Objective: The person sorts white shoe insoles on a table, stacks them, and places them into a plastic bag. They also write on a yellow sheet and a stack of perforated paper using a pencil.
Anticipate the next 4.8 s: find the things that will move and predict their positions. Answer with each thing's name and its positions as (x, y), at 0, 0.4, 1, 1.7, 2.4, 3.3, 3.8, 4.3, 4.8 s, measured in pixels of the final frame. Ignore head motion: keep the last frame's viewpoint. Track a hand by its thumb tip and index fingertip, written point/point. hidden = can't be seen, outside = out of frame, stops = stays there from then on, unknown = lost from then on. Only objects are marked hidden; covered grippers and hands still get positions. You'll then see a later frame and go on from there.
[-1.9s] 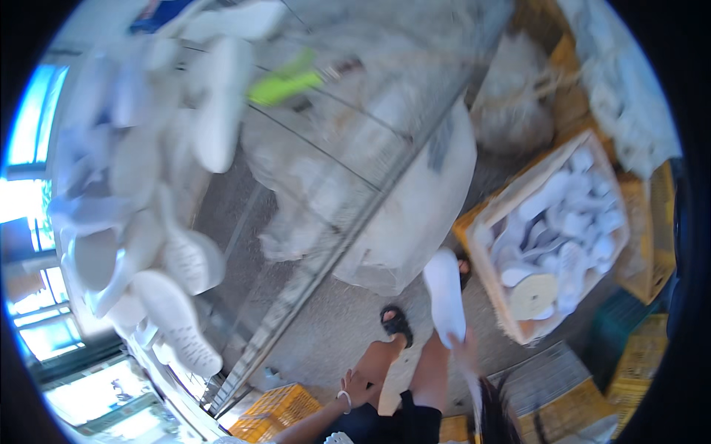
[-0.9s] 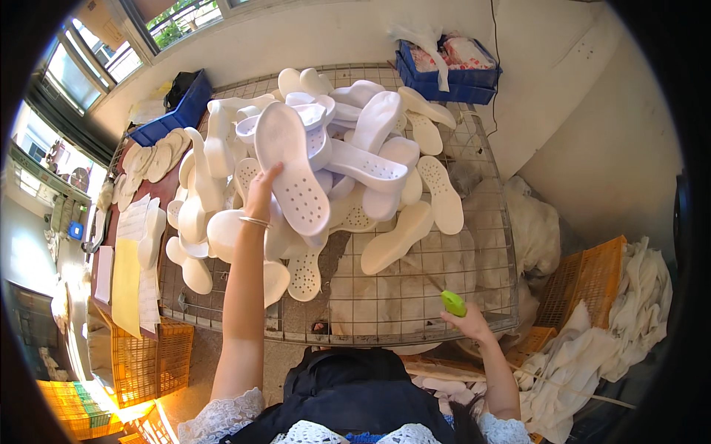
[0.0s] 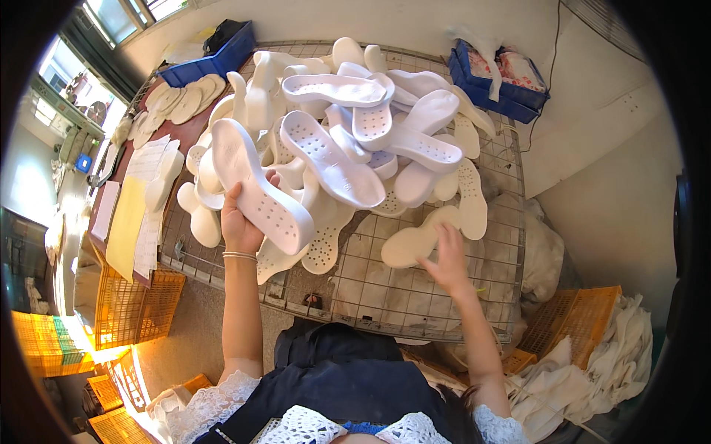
lavender-white insole: (261, 186) (221, 272) (197, 280) hidden hidden hidden hidden hidden hidden
stack of lavender-white insoles: hidden hidden hidden (237, 228) (168, 222) (179, 229) (175, 229) (176, 227) (181, 235)
lavender-white insole: (331, 159) (232, 215) (239, 226) hidden hidden hidden hidden hidden hidden
lavender-white insole: (333, 89) (333, 89) (333, 89) (369, 116) hidden hidden hidden hidden hidden
lavender-white insole: hidden hidden (258, 80) (258, 80) (258, 80) (258, 80) (248, 84) (197, 203) (199, 233)
left hand: (238, 186)/(259, 172) (184, 228)/(235, 228) (201, 215)/(234, 228) (215, 187)/(246, 197) (140, 209)/(163, 208) (201, 239)/(191, 211) (193, 238)/(182, 211) (158, 238)/(152, 223) (157, 239)/(159, 236)
right hand: (420, 260)/(437, 225) (321, 189)/(299, 165) (297, 143)/(312, 115) (366, 123)/(378, 121) (386, 87)/(388, 78) (197, 126)/(200, 125) (244, 89)/(254, 87) (201, 199)/(209, 201) (204, 233)/(201, 240)

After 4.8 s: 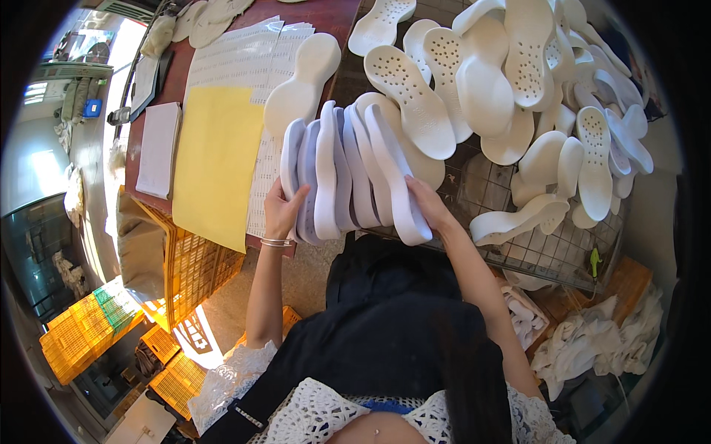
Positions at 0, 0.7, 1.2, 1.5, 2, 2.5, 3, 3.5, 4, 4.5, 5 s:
lavender-white insole: (629, 144) (629, 144) (629, 144) (594, 120) (569, 156) hidden hidden hidden hidden hidden hidden
lavender-white insole: (633, 122) (633, 122) (633, 122) (633, 122) (633, 122) (637, 160) (594, 179) hidden hidden hidden hidden
lavender-white insole: hidden hidden (628, 171) (628, 171) (628, 171) (628, 171) (616, 182) (563, 165) hidden hidden hidden
lavender-white insole: hidden hidden (609, 96) (609, 96) (609, 96) (609, 96) (609, 96) (606, 103) (559, 201) (558, 282) (273, 294)
lavender-white insole: (627, 87) (627, 87) (627, 87) (627, 87) (627, 87) (627, 87) (627, 87) (627, 87) (627, 87) (657, 109) (324, 284)
left hand: (305, 185)/(297, 175) (282, 181)/(269, 175) unknown
right hand: (408, 174)/(392, 180) (386, 195)/(390, 172) (621, 175)/(623, 166) (627, 171)/(627, 155) (609, 235)/(615, 197) (636, 170)/(640, 171) (621, 199)/(626, 196) (629, 128)/(630, 118) (637, 149)/(634, 128) unknown

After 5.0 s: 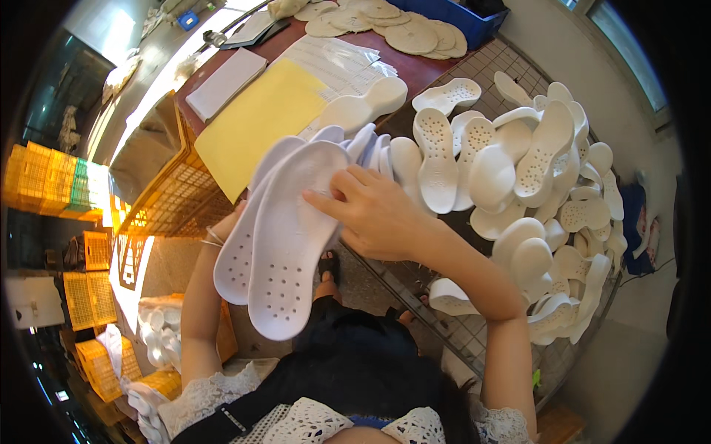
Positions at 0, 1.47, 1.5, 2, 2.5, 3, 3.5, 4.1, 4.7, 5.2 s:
stack of lavender-white insoles: (367, 153) (321, 166) (320, 166) (328, 180) (330, 179) (329, 176) (329, 176) (326, 178) (324, 174) (330, 175)
left hand: (247, 186)/(266, 185) (265, 137)/(258, 115) (263, 142)/(256, 116) (253, 151)/(257, 151) (258, 146)/(242, 143) (292, 150)/(258, 133) (293, 149)/(259, 131) (292, 149)/(260, 131) (273, 167)/(251, 143) (262, 152)/(246, 137)
right hand: (346, 225)/(315, 199) (291, 166)/(302, 162) (291, 168)/(302, 165) (406, 222)/(425, 209) (391, 202)/(410, 205) (395, 199)/(404, 206) (398, 198)/(407, 204) (400, 198)/(410, 200) (378, 213)/(408, 194) (344, 240)/(349, 208)

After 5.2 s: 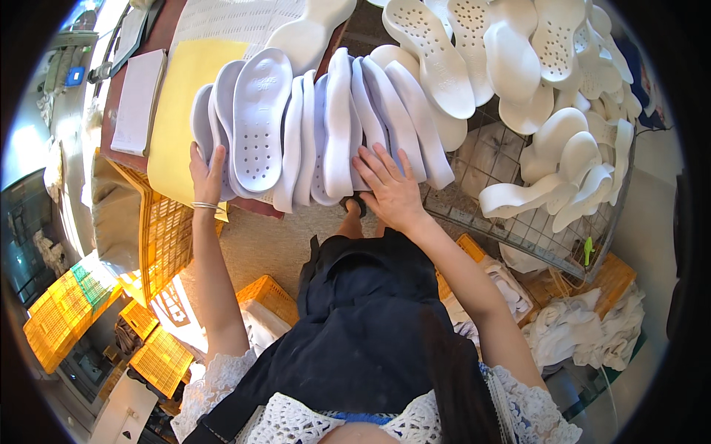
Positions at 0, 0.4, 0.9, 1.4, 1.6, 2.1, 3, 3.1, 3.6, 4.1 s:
stack of lavender-white insoles: (317, 131) (314, 130) (287, 140) (185, 205) (176, 210) (179, 182) (252, 158) (265, 154) (279, 141) (314, 128)
left hand: (220, 147)/(193, 141) (256, 204)/(223, 195) (280, 262)/(271, 254) (269, 282)/(263, 272) (227, 300)/(222, 296) (198, 285)/(195, 276) (180, 237)/(180, 223) (188, 225)/(189, 212) (228, 185)/(224, 172) (220, 186)/(216, 178)
right hand: (368, 190)/(359, 156) (337, 206)/(330, 191) (318, 205)/(299, 189) (262, 200)/(244, 187) (253, 179)/(248, 170) (252, 176)/(273, 181) (252, 167)/(259, 170) (246, 171)/(255, 173) (270, 226)/(270, 217) (420, 239)/(416, 230)

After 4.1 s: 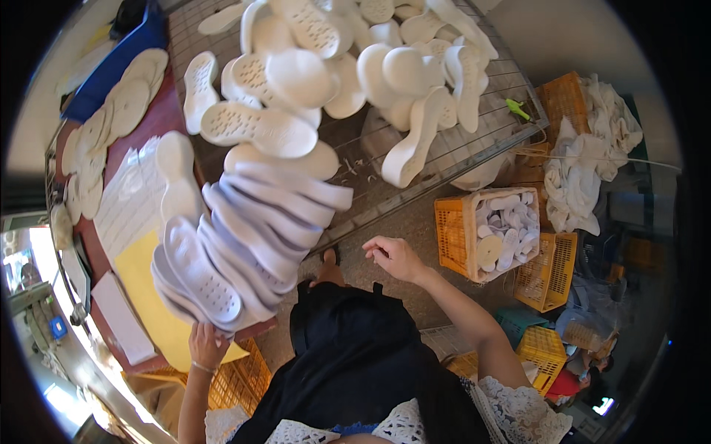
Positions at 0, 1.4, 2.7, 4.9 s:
stack of lavender-white insoles: (244, 246) (230, 278) stops
green air blow gun: (518, 109) (458, 25) (512, 119) hidden
left hand: (221, 335)/(213, 332) (390, 48)/(382, 50) outside (236, 363)/(231, 359)
right hand: (375, 250)/(367, 247) (467, 35)/(467, 35) (513, 128)/(510, 126) unknown

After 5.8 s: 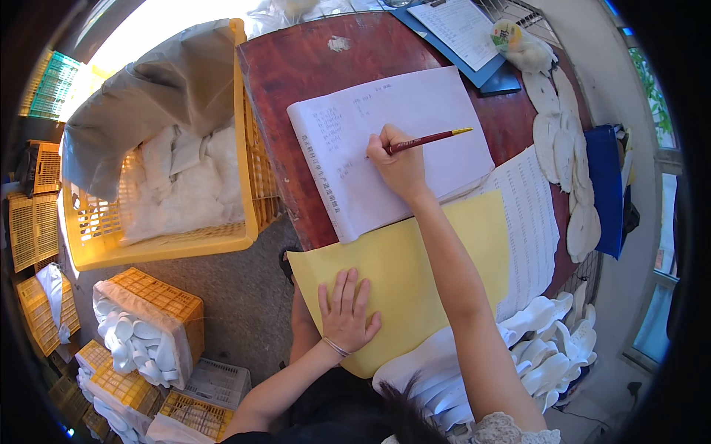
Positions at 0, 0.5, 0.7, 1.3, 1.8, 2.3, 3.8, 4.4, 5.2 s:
red pencil with yellow end: (420, 141) (422, 139) (422, 137) (435, 144) (431, 140) (433, 140) (430, 173) (429, 160) (449, 151)
right hand: (372, 139)/(387, 154) (375, 136)/(393, 151) (375, 137)/(391, 151) (384, 131)/(396, 151) (381, 134)/(395, 151) (385, 133)/(398, 151) (378, 151)/(393, 169) (382, 151)/(394, 168) (396, 143)/(405, 163)

